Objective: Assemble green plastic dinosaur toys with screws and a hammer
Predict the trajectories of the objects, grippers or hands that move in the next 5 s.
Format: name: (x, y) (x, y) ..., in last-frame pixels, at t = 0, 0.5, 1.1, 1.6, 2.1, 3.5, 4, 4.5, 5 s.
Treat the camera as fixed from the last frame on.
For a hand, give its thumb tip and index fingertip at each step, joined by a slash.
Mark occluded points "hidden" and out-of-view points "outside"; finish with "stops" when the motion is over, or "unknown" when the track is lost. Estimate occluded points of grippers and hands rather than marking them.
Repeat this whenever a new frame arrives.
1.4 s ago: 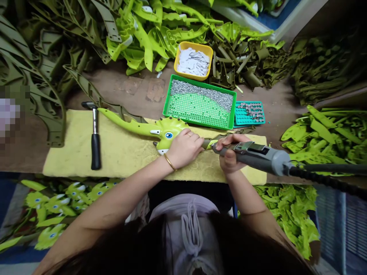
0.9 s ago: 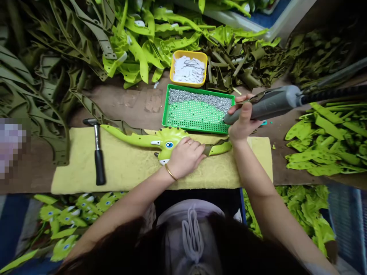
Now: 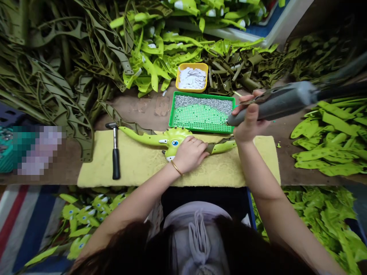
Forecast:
grey electric screwdriver: (271, 105) (249, 131) (251, 104) (273, 101) (224, 136) (225, 99) (227, 121) (209, 88) (204, 97)
green dinosaur toy bow: (176, 142) (176, 142) (177, 143) (179, 140) (179, 139) (180, 144) (185, 145) stops
left hand: (208, 153)/(206, 147) (208, 152)/(205, 148) (171, 161)/(165, 161) (185, 151)/(185, 148) (187, 152)/(186, 148) (173, 156)/(168, 152) (180, 157)/(173, 155) stops
right hand: (252, 107)/(254, 96) (226, 140)/(229, 124) (233, 104)/(238, 98) (255, 104)/(254, 91) (206, 148)/(205, 124) (207, 98)/(212, 95) (203, 131)/(206, 113) (189, 97)/(195, 86) (185, 98)/(195, 88)

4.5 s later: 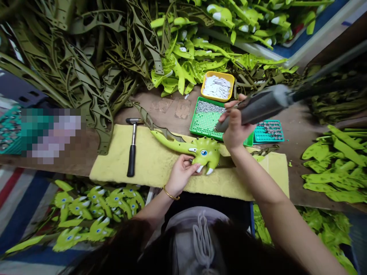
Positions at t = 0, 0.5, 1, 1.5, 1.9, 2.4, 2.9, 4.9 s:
grey electric screwdriver: (256, 108) (242, 112) (244, 183) (248, 166) (241, 109) (267, 120) (226, 143) hidden
green dinosaur toy bow: (206, 153) (206, 153) (205, 153) (205, 155) (208, 157) (210, 155) (202, 160) (205, 157)
left hand: (202, 165)/(193, 160) (201, 164)/(193, 160) (204, 173)/(194, 161) (205, 173)/(194, 163) (207, 174)/(198, 165) (205, 173)/(199, 162) (206, 173)/(200, 163) (190, 146)/(180, 147)
right hand: (237, 113)/(238, 102) (225, 112)/(230, 102) (218, 195)/(219, 157) (230, 174)/(227, 139) (226, 110)/(225, 108) (244, 129)/(243, 105) (204, 155)/(207, 128) unknown

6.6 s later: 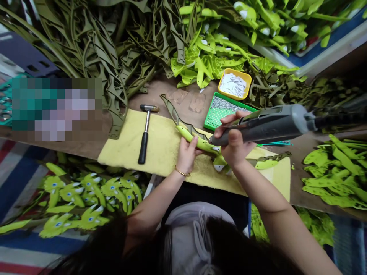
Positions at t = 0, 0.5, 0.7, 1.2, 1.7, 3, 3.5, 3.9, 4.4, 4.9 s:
grey electric screwdriver: (263, 128) (271, 127) (263, 104) (257, 108) (239, 99) (281, 109) stops
green dinosaur toy bow: (221, 155) (223, 154) (226, 151) (226, 149) (213, 150) (225, 154) (171, 187) (113, 176) (143, 142) (132, 142)
small white plastic piece: hidden hidden hidden hidden hidden hidden hidden hidden (156, 160) (144, 150)
left hand: (199, 136)/(194, 136) (200, 137)/(194, 139) (193, 129)/(187, 130) (192, 125)/(185, 126) (192, 128)/(186, 129) (206, 154)/(208, 141) (128, 197)/(143, 189) (123, 209)/(113, 201) (126, 167)/(156, 171) (117, 168)/(147, 170)
right hand: (233, 133)/(237, 115) (229, 124)/(235, 109) (242, 97)/(247, 89) (236, 99)/(243, 91) (191, 101)/(199, 81) (235, 87)/(236, 84) (256, 83)/(253, 82) unknown

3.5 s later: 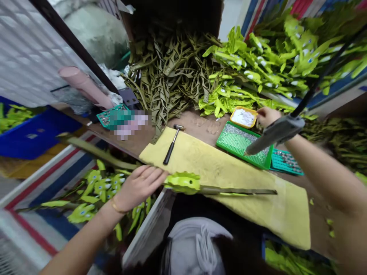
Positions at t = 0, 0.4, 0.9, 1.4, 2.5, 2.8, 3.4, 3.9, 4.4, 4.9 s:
green dinosaur toy bow: (183, 183) (150, 166) (174, 144) (169, 143) (147, 189) (147, 187) (156, 182) (149, 185) (152, 189) (160, 186)
black-handled hammer: (173, 144) (173, 144) hidden hidden (195, 144) (192, 157) (174, 178) (192, 167) (202, 179) (171, 181)
small white plastic piece: hidden hidden (180, 153) (174, 149) hidden hidden hidden hidden hidden hidden
left hand: (156, 181)/(166, 178) (149, 191)/(143, 185) (162, 157)/(176, 167) (156, 158)/(170, 167) (138, 208)/(129, 207) (139, 205)/(127, 207) (149, 201)/(141, 202) (139, 202)/(131, 196) (142, 204)/(136, 198) (155, 204)/(148, 206)

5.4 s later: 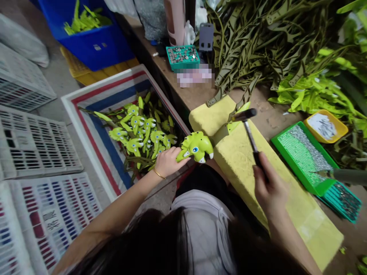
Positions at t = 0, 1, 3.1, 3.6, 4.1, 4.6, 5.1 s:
green dinosaur toy bow: (197, 147) (158, 155) hidden hidden hidden hidden hidden
black-handled hammer: (255, 150) (236, 144) (231, 115) stops
green dinosaur shell half: hidden hidden outside outside (323, 203) (323, 207) (316, 196)
small LED light module: hidden hidden hidden hidden hidden outside (353, 209)
left hand: (188, 158)/(179, 155) (156, 159)/(153, 156) (292, 200)/(301, 205) (336, 215)/(317, 210) (318, 209)/(312, 195) (321, 213)/(315, 200) (313, 211)/(309, 198)
right hand: (252, 170)/(256, 155) (235, 155)/(238, 147) outside outside (341, 208)/(335, 202) (361, 220)/(355, 217) (336, 209)/(330, 204)

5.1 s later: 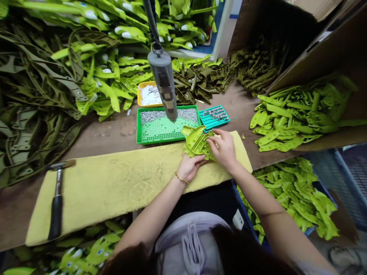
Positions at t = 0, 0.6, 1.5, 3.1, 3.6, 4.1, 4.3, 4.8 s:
green dinosaur shell half: (199, 143) (202, 144) (202, 149) (195, 156) (201, 153) (202, 154) (201, 153) (196, 160)
olive plastic bow limb: hidden hidden hidden (101, 180) (145, 164) (157, 163) (155, 160) (154, 154)
small LED light module: (208, 133) (210, 128) (213, 151) (180, 165) hidden hidden hidden hidden
left hand: (206, 156)/(202, 146) (206, 156)/(202, 146) (202, 158)/(200, 151) (161, 178)/(159, 165) (188, 158)/(190, 149) (194, 161)/(194, 150) (193, 161)/(195, 149) (190, 159)/(193, 152)
right hand: (211, 137)/(209, 136) (216, 126)/(214, 126) (217, 142)/(214, 141) (197, 165)/(200, 164) (200, 164)/(197, 163) (198, 183)/(196, 183) (198, 167)/(195, 166) (195, 156)/(195, 153)

